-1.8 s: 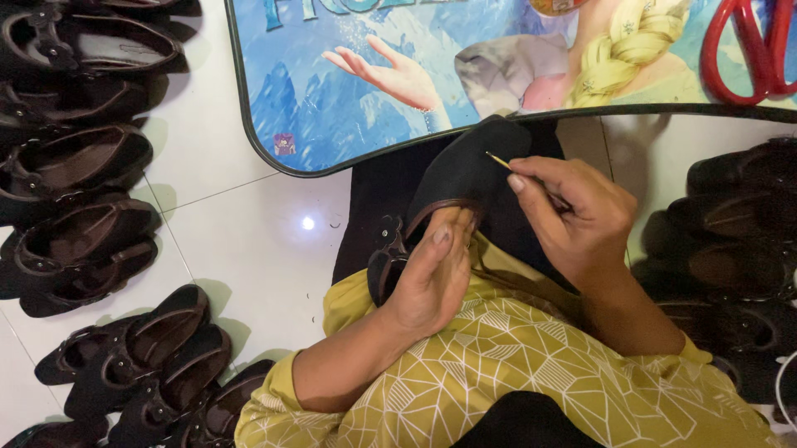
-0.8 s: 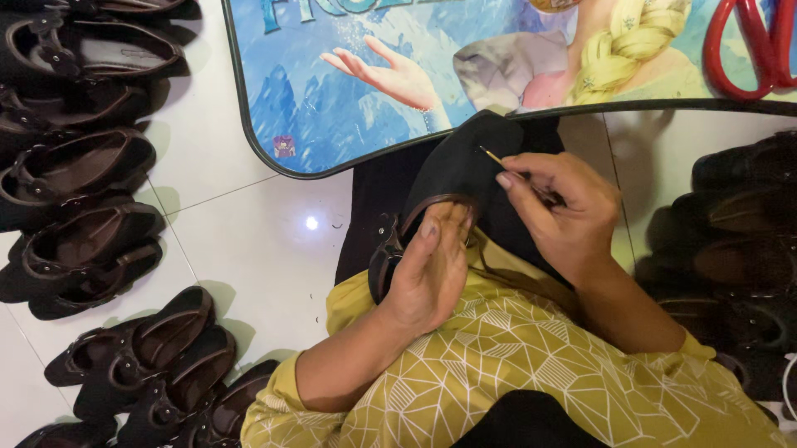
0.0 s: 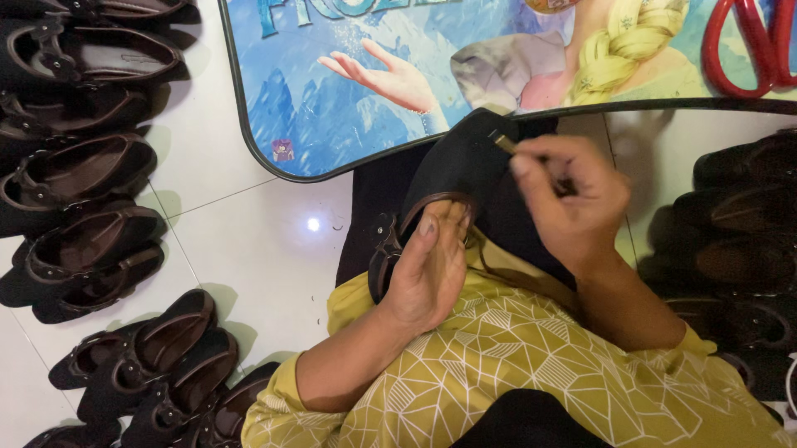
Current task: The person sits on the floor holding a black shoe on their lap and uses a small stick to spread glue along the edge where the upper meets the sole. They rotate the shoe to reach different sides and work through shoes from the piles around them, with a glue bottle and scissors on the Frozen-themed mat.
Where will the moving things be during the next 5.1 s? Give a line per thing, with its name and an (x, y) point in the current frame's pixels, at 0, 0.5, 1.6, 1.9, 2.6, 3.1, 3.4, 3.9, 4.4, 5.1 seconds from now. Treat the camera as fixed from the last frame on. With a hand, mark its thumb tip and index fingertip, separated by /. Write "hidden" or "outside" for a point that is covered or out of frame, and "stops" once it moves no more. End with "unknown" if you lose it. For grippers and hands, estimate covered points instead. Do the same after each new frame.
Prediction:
black shoe with flower strap: (443, 188) (444, 186) (444, 189) (444, 189) (443, 189) (438, 203) (425, 204) (436, 200) (433, 205) (437, 212)
thin yellow glue stick: (526, 161) (522, 163) (519, 171) (515, 170) (550, 133) (524, 131) (501, 122) (434, 27) (472, 30) (479, 8)
light grey cloth: (503, 70) (503, 70) (503, 70) (503, 70) (503, 70) (503, 70) (503, 70) hidden hidden (470, 148)
left hand: (429, 221)/(468, 174) (426, 221)/(465, 178) (430, 221)/(468, 177) (431, 220)/(469, 177) (464, 232)/(455, 189) (372, 189)/(381, 184) (383, 194)/(415, 181) (435, 254)/(411, 170) (382, 208)/(441, 218) (395, 216)/(442, 221)
right hand: (521, 158)/(528, 148) (513, 161)/(521, 151) (515, 167)/(516, 159) (506, 171)/(513, 161) (556, 136)/(543, 126) (529, 133)/(516, 124) (496, 119)/(484, 111) (447, 31)/(435, 2) (536, 61)/(522, 48) (486, 144)/(484, 120)

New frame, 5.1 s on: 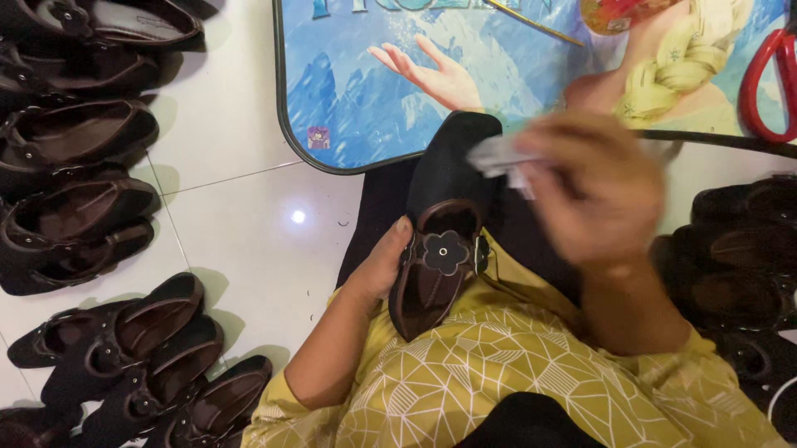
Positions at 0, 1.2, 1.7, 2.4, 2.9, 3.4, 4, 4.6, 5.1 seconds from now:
black shoe with flower strap: (446, 218) (459, 216) (454, 218) (448, 215) (434, 209) (452, 201) (461, 217) (432, 200) (440, 204)
light grey cloth: (504, 159) (578, 134) (470, 143) (599, 132) (534, 313) (523, 322) (508, 321) (559, 280) (524, 103)
left hand: (404, 217)/(448, 227) (417, 222)/(455, 219) (417, 222)/(454, 213) (395, 206)/(448, 221) (395, 240)/(436, 200) (427, 229)/(461, 221) (428, 225)/(464, 211) (380, 210)/(440, 205) (387, 209)/(403, 188)
right hand: (521, 157)/(525, 133) (548, 109)/(560, 99) (483, 154)/(477, 139) (588, 96)/(599, 95) (502, 285)/(447, 227) (503, 277)/(465, 218) (486, 291)/(501, 302) (541, 272)/(517, 226) (534, 42)/(537, 20)

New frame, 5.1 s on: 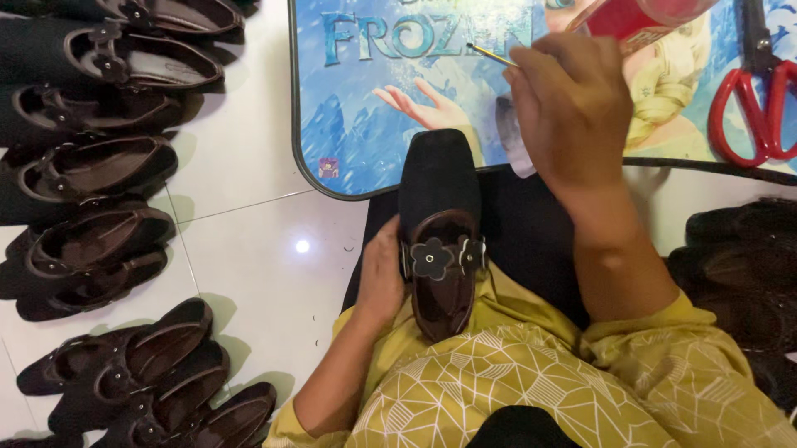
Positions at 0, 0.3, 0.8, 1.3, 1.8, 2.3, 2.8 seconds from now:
black shoe with flower strap: (441, 229) (445, 226) (452, 221) stops
thin yellow glue stick: (511, 63) (513, 51) (481, 165) (482, 167) (488, 161) (479, 167) (478, 164)
light grey cloth: (513, 134) (539, 111) stops
left hand: (390, 233)/(405, 214) (425, 223)/(390, 198) (476, 226)/(412, 158) stops
right hand: (520, 82)/(521, 63) (528, 62)/(524, 58) (501, 173)/(494, 161) (501, 176)/(493, 166) (507, 167)/(498, 151) (499, 177)/(490, 164) (500, 173)/(492, 161)

